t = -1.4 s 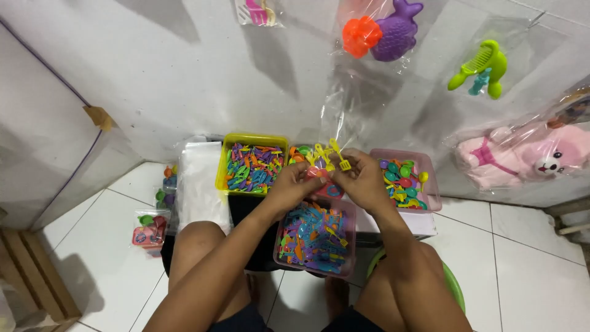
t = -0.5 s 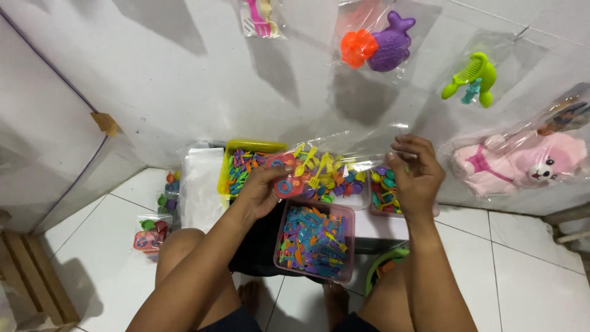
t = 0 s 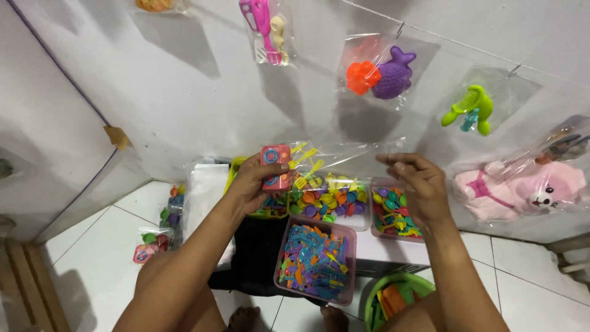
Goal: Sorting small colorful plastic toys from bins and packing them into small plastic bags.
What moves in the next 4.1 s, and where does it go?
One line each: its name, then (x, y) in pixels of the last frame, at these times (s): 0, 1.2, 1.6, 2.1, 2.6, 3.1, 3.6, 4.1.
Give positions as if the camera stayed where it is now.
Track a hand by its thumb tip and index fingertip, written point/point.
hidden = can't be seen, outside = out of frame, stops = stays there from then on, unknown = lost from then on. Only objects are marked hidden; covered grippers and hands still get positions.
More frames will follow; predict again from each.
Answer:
clear plastic bag with red toy stove and yellow utensils: (312, 164) (302, 184) (301, 187) (303, 189) (306, 190) stops
left hand: (286, 169)/(282, 155) (287, 189)/(279, 173) (289, 193)/(282, 179) (290, 193)/(285, 183) (294, 199)/(287, 185) (293, 192)/(287, 185) (296, 196)/(290, 187) (295, 200)/(287, 182)
right hand: (398, 165)/(392, 157) (332, 222)/(323, 184) (332, 226)/(320, 194) (329, 223)/(322, 204) (325, 219)/(333, 221) (321, 223)/(314, 193) (322, 216)/(318, 190) (322, 223)/(316, 195)

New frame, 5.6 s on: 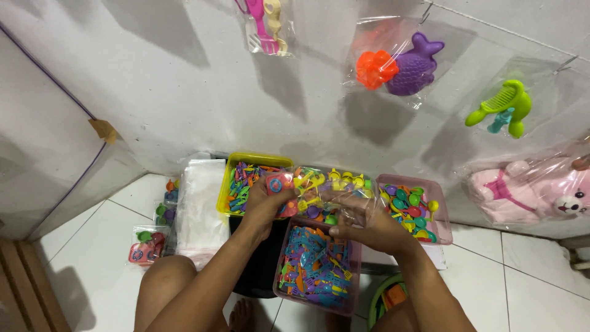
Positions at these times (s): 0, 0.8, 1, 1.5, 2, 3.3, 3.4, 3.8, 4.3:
clear plastic bag with red toy stove and yellow utensils: (308, 192) (330, 181) (335, 180) (331, 177) (331, 172) (321, 174) stops
left hand: (298, 196)/(285, 182) (302, 188)/(295, 182) (305, 188)/(298, 184) (310, 195)/(305, 184) (322, 200)/(314, 187) (325, 196)/(318, 200) (325, 198)/(317, 204) (333, 211)/(316, 215) (336, 211)/(324, 216)
right hand: (333, 234)/(332, 206) (408, 176)/(428, 149) (353, 192)/(373, 171) (332, 201)/(336, 190) (341, 200)/(346, 185) (333, 196)/(339, 189) (337, 194)/(338, 195) (339, 192)/(341, 187) (335, 199)/(340, 188)

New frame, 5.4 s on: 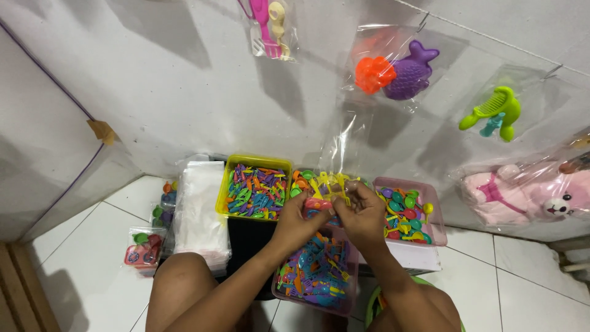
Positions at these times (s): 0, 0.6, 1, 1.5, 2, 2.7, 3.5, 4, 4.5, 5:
left hand: (333, 215)/(326, 208) (332, 205)/(323, 209) (321, 200)/(314, 211) (329, 218)/(326, 211) (324, 213)/(316, 212) (334, 213)/(324, 215) (332, 214)/(322, 212) (329, 213)/(322, 202) (333, 223)/(331, 202) (337, 221)/(330, 200)
right hand: (336, 200)/(343, 194) (328, 200)/(332, 190) (334, 198)/(334, 188) (336, 198)/(338, 198) (345, 195)/(345, 188) (342, 194)/(346, 189) (341, 198)/(345, 192) (340, 200)/(345, 202) (349, 194)/(352, 185) (354, 191)/(357, 190)

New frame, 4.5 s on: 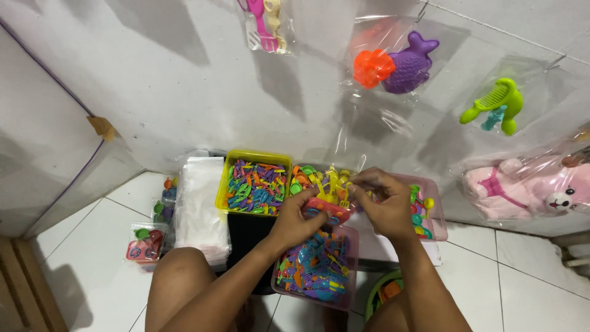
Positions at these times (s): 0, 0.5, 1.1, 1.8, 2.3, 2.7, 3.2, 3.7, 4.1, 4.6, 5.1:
clear plastic bag with red toy stove and yellow utensils: (337, 181) (338, 181) (337, 185) (335, 194) (335, 191) (337, 189) (333, 192) (334, 190) (332, 197) (340, 192) (331, 196)
left hand: (333, 218)/(330, 197) (336, 215)/(329, 195) (335, 219)/(334, 199) (334, 218)/(331, 208) (336, 214)/(333, 203) (331, 207)/(327, 199) (329, 207)/(325, 191) (327, 205)/(324, 191) (325, 199)/(321, 194) (328, 207)/(323, 199) (341, 211)/(338, 195)
right hand: (348, 188)/(351, 180) (353, 186)/(356, 184) (348, 188)/(349, 185) (339, 193)/(346, 182) (345, 188)/(345, 184) (344, 197)/(351, 199) (348, 192)/(348, 199) (347, 193)/(350, 183) (336, 194)/(336, 194) (359, 175)/(358, 170) (338, 196)/(337, 193)

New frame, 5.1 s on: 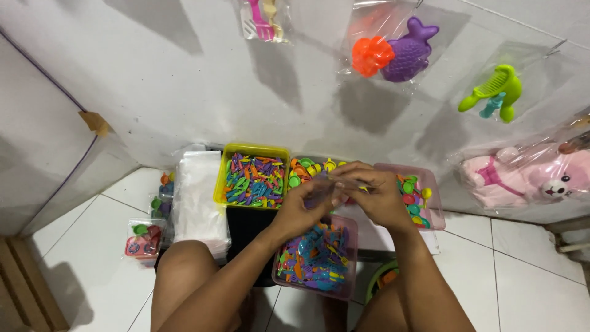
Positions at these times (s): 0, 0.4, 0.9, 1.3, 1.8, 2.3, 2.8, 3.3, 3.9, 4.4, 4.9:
clear plastic bag with red toy stove and yellow utensils: (328, 189) (323, 199) (285, 178) (249, 159) (219, 143) (218, 140) (256, 161) (315, 181) (328, 181) (326, 184) (326, 185)
small blue toy tongs: hidden hidden hidden hidden hidden (267, 170) (314, 150) (356, 141) (348, 149) (341, 166) (351, 144)
left hand: (339, 204)/(335, 188) (323, 194)/(323, 187) (279, 172)/(282, 167) (234, 150)/(241, 145) (203, 136)/(211, 131) (204, 135)/(211, 131) (249, 156)/(253, 150) (292, 189)/(297, 184) (312, 187)/(317, 181) (311, 188)/(317, 184) (307, 195)/(311, 190)
right hand: (336, 188)/(334, 186) (363, 162)/(358, 165) (374, 165)/(373, 163) (329, 191)/(326, 185) (263, 194)/(257, 192) (272, 171)/(269, 167) (323, 149)/(317, 139) (360, 141)/(362, 129) (350, 154)/(351, 148) (347, 171)/(346, 169) (356, 148)/(357, 142)

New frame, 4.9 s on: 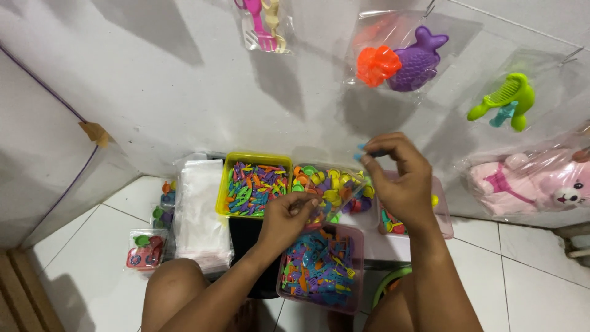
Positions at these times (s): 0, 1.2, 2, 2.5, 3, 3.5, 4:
clear plastic bag with red toy stove and yellow utensils: (334, 194) (324, 207) (300, 184) (311, 189) stops
small blue toy tongs: (360, 152) (339, 200) (402, 162) (394, 166) (378, 177) (367, 173) (376, 162)
left hand: (314, 204)/(317, 199) (302, 188)/(289, 179) (275, 192)/(279, 186) (284, 195)/(288, 184) (285, 198)/(288, 186) (284, 196)/(288, 184) (285, 195)/(284, 180)
right hand: (364, 157)/(366, 151) (337, 187)/(346, 197) (417, 157)/(413, 161) (400, 164)/(397, 160) (382, 162)/(381, 167) (368, 160)/(369, 165) (384, 157)/(383, 155)

